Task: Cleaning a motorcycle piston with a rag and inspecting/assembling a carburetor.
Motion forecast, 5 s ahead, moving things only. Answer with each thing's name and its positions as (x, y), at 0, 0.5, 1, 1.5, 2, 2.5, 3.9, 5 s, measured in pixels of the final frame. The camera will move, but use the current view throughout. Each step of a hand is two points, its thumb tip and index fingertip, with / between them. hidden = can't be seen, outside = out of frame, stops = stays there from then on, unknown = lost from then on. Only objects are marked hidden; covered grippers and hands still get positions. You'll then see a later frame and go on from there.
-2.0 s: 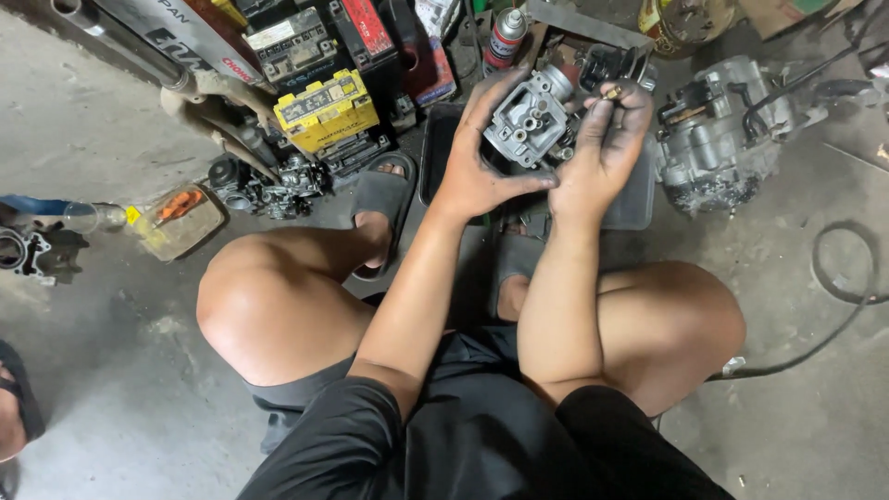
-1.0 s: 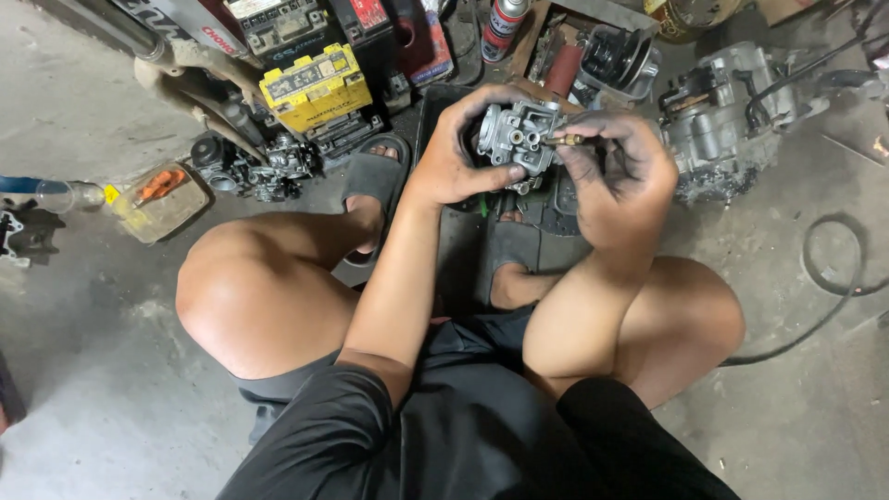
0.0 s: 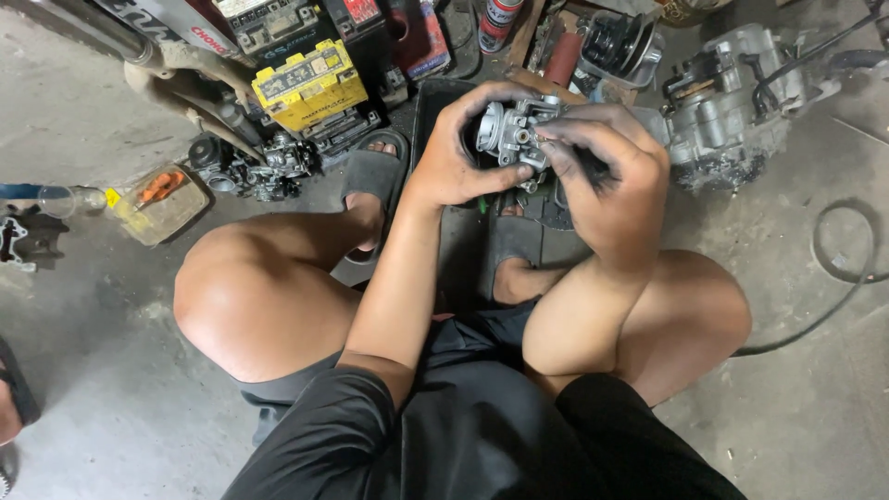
silver carburetor body: (521, 133) (526, 136) (526, 136) (529, 135) (529, 133) (527, 132) (531, 137) (538, 147)
small brass carburetor jet: (543, 137) (548, 138) (548, 139) (549, 137) (554, 133) (552, 135) (550, 142) (553, 154)
right hand: (541, 149)/(544, 127) (543, 154)/(547, 117) (539, 147)/(548, 131) (544, 135)/(548, 125) (544, 138)/(556, 127) (551, 137)/(552, 125) (534, 151)/(566, 145) (513, 183)/(549, 124)

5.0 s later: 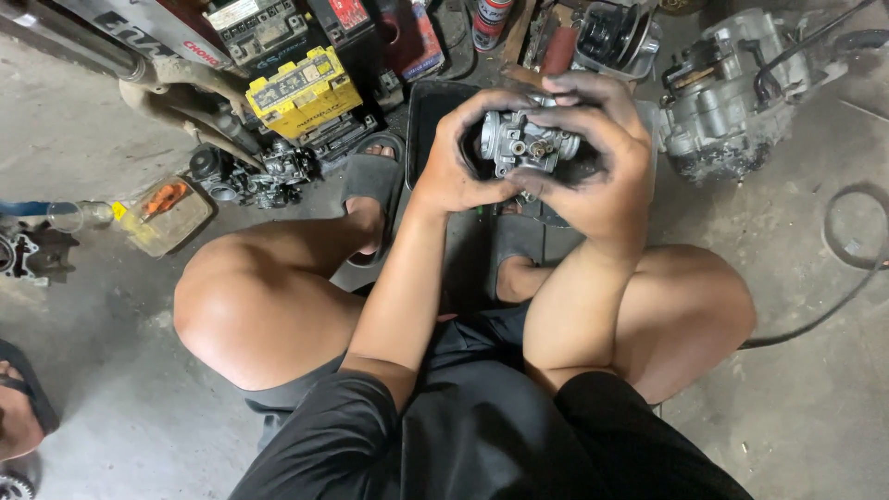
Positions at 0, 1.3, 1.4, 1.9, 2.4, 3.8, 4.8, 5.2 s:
silver carburetor body: (525, 142) (523, 140) (522, 139) (524, 143) (522, 141) (519, 142) (505, 135) (516, 121)
small brass carburetor jet: (538, 149) (538, 147) (535, 146) (538, 150) (536, 150) hidden (504, 133) (520, 117)
left hand: (517, 184)/(521, 108) (515, 182)/(521, 105) (518, 182)/(522, 104) (514, 183)/(521, 106) (519, 182)/(523, 108) (517, 181)/(522, 110) (488, 170)/(498, 72) (423, 90)/(487, 47)
right hand: (499, 180)/(532, 119) (512, 175)/(530, 131) (519, 167)/(536, 147) (513, 180)/(531, 131) (512, 168)/(547, 150) (511, 161)/(533, 143) (501, 217)/(522, 98) (495, 176)/(542, 90)

